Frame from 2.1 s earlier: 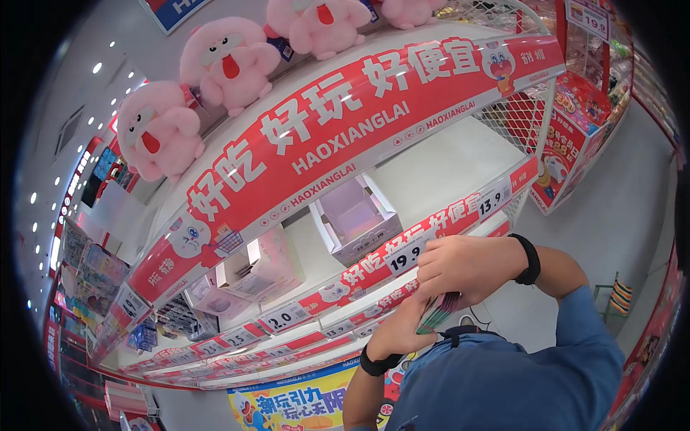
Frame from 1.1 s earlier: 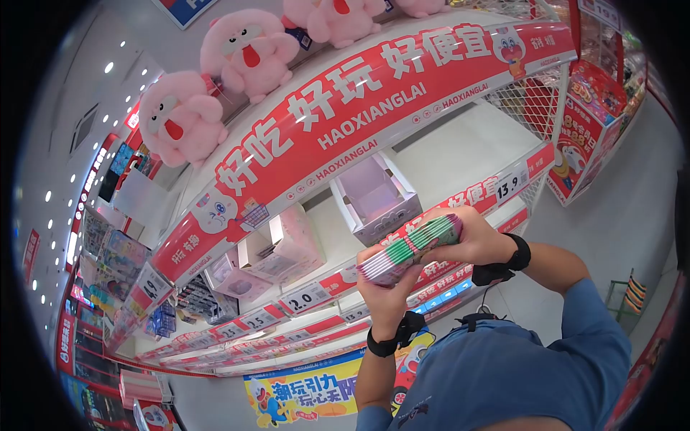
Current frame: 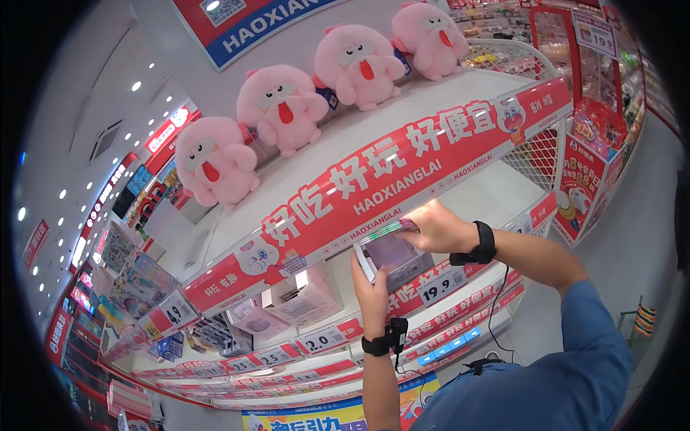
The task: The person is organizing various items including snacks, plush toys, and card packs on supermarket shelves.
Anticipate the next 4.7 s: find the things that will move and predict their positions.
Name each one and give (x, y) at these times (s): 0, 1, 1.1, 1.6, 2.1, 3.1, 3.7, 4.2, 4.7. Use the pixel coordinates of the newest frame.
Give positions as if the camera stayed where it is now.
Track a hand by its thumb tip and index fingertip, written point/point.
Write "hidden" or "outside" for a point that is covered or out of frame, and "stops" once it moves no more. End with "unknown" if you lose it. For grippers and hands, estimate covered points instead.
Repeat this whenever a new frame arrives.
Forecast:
stack of green and pink card packs: (386, 230) (385, 243) (385, 244) (384, 246) (386, 245) (383, 247) (386, 244) (386, 241) (387, 248)
right hand: (403, 234)/(392, 222) (387, 245)/(377, 225) (388, 245)/(378, 224) (380, 242)/(376, 222) (376, 231)/(372, 211) (388, 210)/(387, 199) (394, 220)/(383, 206) (394, 217)/(381, 200) (384, 239)/(373, 221)

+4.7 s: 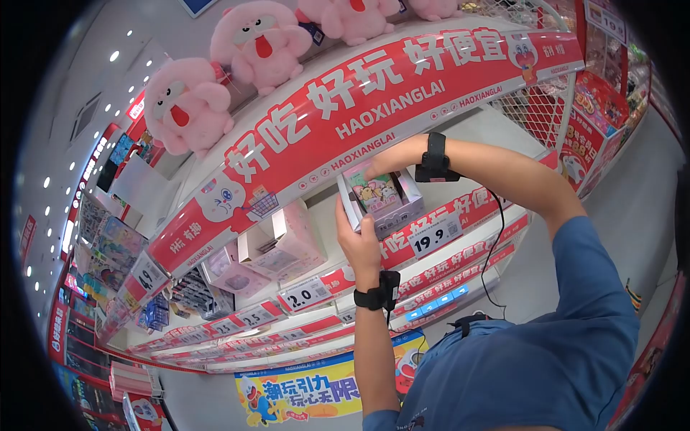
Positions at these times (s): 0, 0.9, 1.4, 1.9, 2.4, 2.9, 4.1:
right hand: (372, 181)/(360, 162) (388, 202)/(358, 175) (383, 187)/(361, 165) (383, 171)/(373, 156) (380, 195)/(380, 178) (390, 207)/(382, 185) (381, 186)/(380, 174)

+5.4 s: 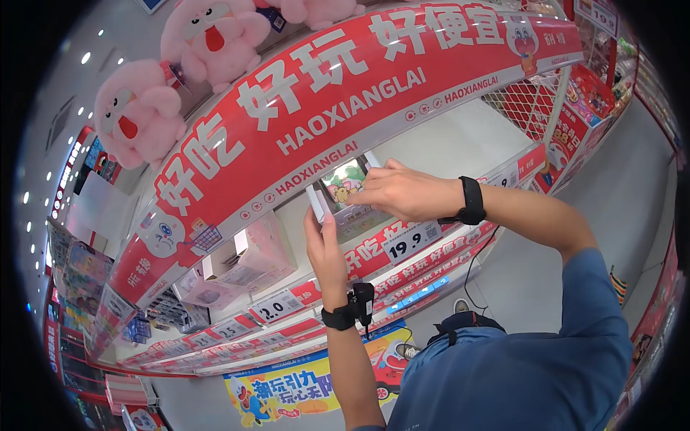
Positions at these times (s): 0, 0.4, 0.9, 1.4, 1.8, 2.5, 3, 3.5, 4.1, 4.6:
stack of green and pink card packs: (345, 183) (358, 188) (358, 188) (358, 188) (358, 188) (358, 188) (368, 187) (393, 158) (444, 123) (453, 121)
lilac cardboard display box: (350, 199) (355, 199) (358, 202) (359, 207) (360, 208) (358, 206) (375, 198) (400, 172) (450, 139) (457, 141)
left hand: (322, 215)/(311, 202) (324, 212)/(315, 200) (324, 216)/(318, 204) (325, 219)/(316, 206) (326, 222)/(317, 208) (328, 219)/(317, 206) (355, 220)/(335, 206) (371, 228)/(362, 222) (381, 238)/(371, 242) (380, 237)/(372, 240)
right hand: (377, 210)/(353, 202) (404, 123)/(392, 101) (409, 95)/(401, 78) (407, 95)/(402, 80) (411, 99)/(407, 85) (406, 96)/(403, 86) (400, 169)/(399, 149) (429, 181)/(406, 177) (474, 151)/(460, 142) (481, 153)/(464, 142)

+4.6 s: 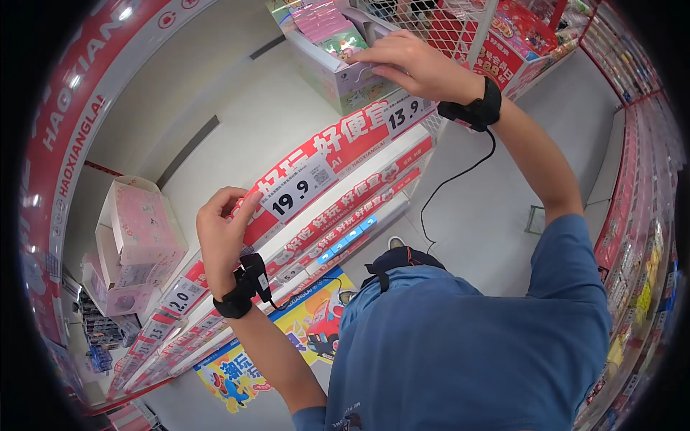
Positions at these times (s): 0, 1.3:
stack of green and pink card packs: (332, 34) (285, 46)
lilac cardboard display box: (343, 59) (306, 71)
left hand: (257, 194)/(252, 200) (249, 206)/(247, 200)
right hand: (377, 71)/(352, 60) (318, 93)/(337, 67)

